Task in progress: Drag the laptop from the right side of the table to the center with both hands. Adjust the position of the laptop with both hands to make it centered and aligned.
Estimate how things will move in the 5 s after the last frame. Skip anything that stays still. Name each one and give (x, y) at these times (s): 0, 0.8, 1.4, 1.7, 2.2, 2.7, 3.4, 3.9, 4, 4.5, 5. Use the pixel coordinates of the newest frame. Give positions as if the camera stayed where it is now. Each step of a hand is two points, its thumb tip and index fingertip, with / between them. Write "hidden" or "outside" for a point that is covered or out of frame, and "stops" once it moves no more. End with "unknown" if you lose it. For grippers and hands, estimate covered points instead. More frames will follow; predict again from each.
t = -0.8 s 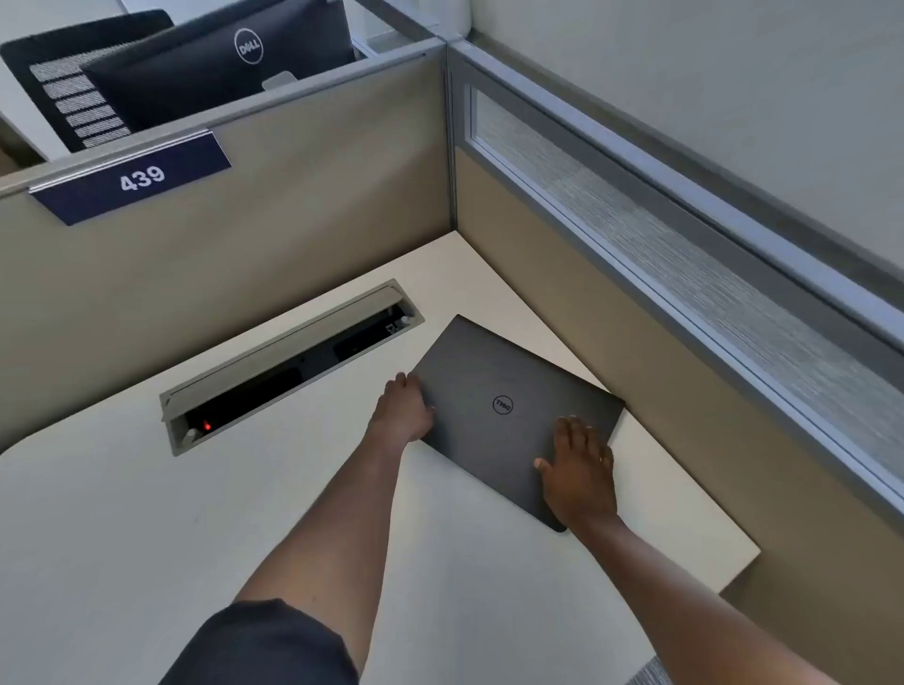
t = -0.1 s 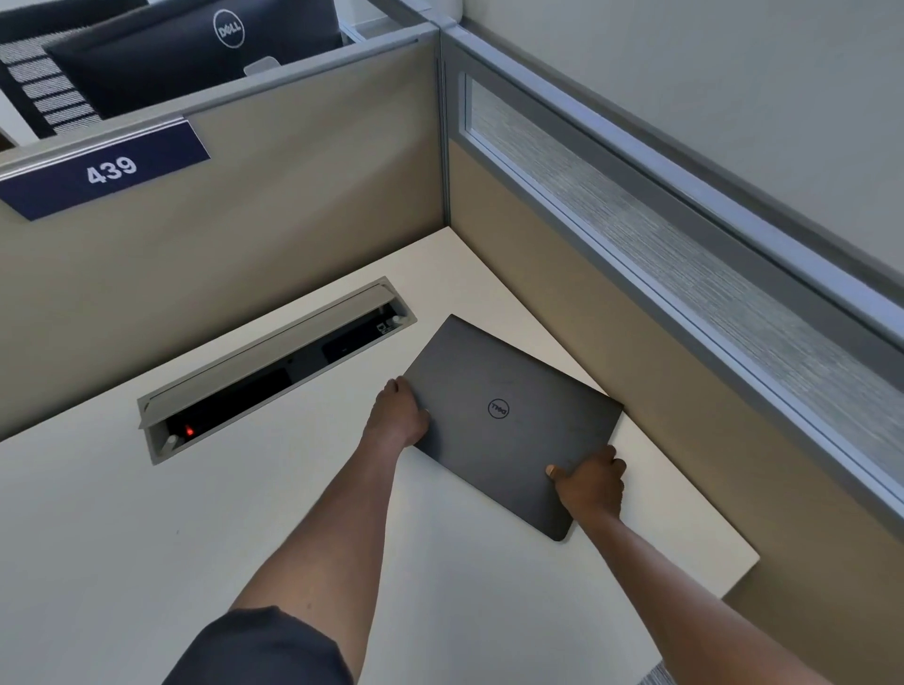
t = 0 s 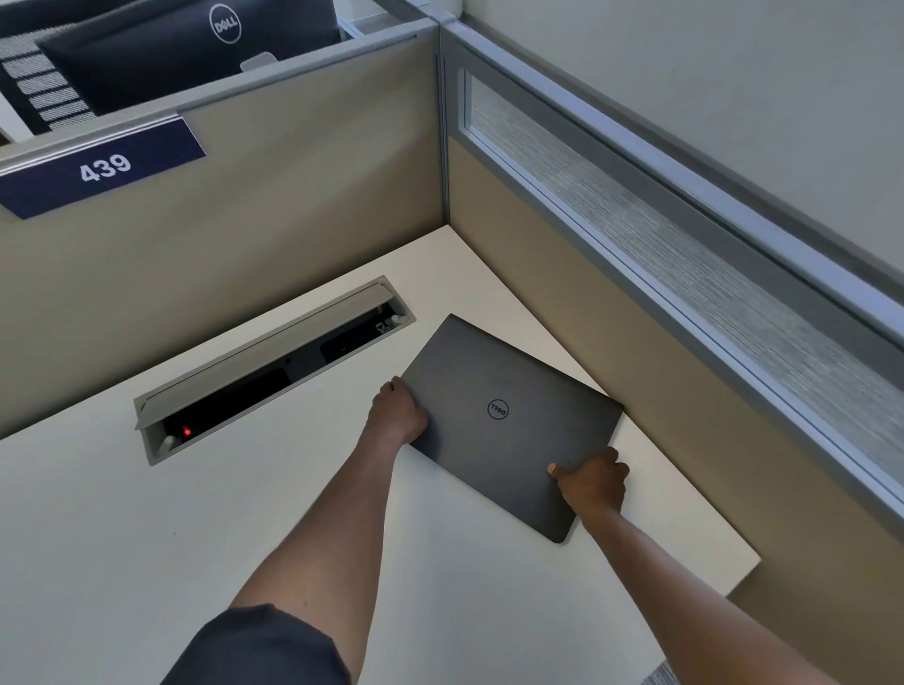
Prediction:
dark gray Dell laptop: (501, 419) (495, 437) (443, 464) (374, 502) (248, 581) (226, 605) (224, 610) (229, 608) (230, 608) (219, 618) (228, 610)
left hand: (418, 409)/(400, 393) (393, 429)/(392, 424) (337, 505)/(344, 498) (262, 602)/(271, 582) outside outside outside outside outside outside outside
right hand: (548, 472)/(599, 463) (559, 479)/(591, 467) (525, 476)/(555, 452) (459, 487)/(479, 452) (327, 509)/(339, 464) (285, 517)/(289, 472) (276, 514)/(278, 473) (287, 514)/(289, 474) (287, 514)/(291, 474) (302, 511)/(292, 481) (312, 511)/(313, 486)

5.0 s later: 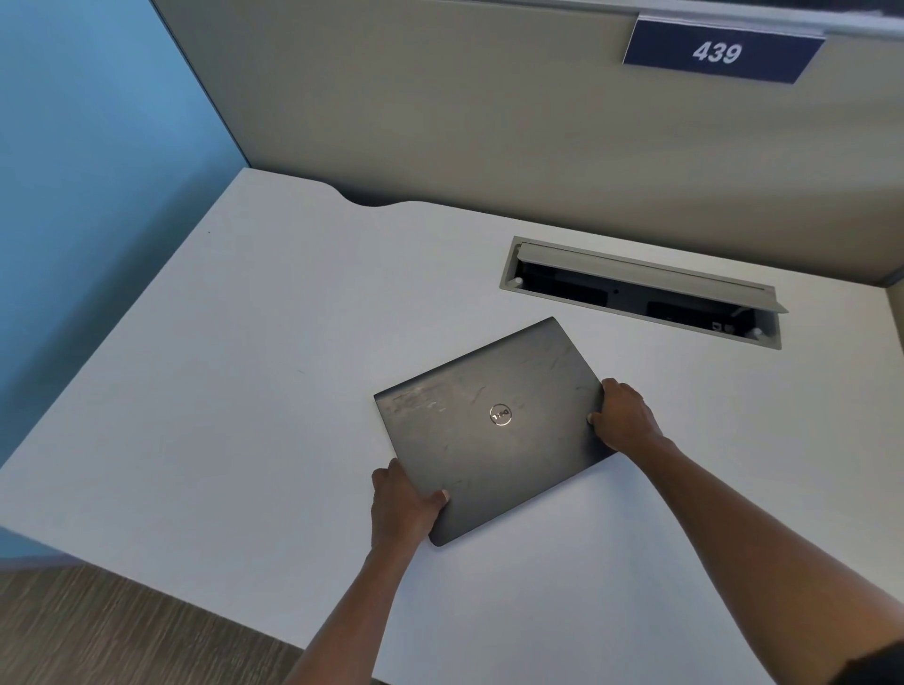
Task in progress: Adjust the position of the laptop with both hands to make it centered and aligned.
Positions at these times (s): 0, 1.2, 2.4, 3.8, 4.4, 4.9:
left hand: (447, 494)/(414, 476) (412, 472)/(405, 458) (412, 410)/(413, 396) (438, 411)/(436, 372) (473, 439)/(464, 393) (474, 436)/(464, 390)
right hand: (597, 416)/(606, 400) (595, 426)/(609, 407) (592, 462)/(616, 453) (562, 458)/(601, 429) (518, 454)/(558, 425) (519, 454)/(559, 423)

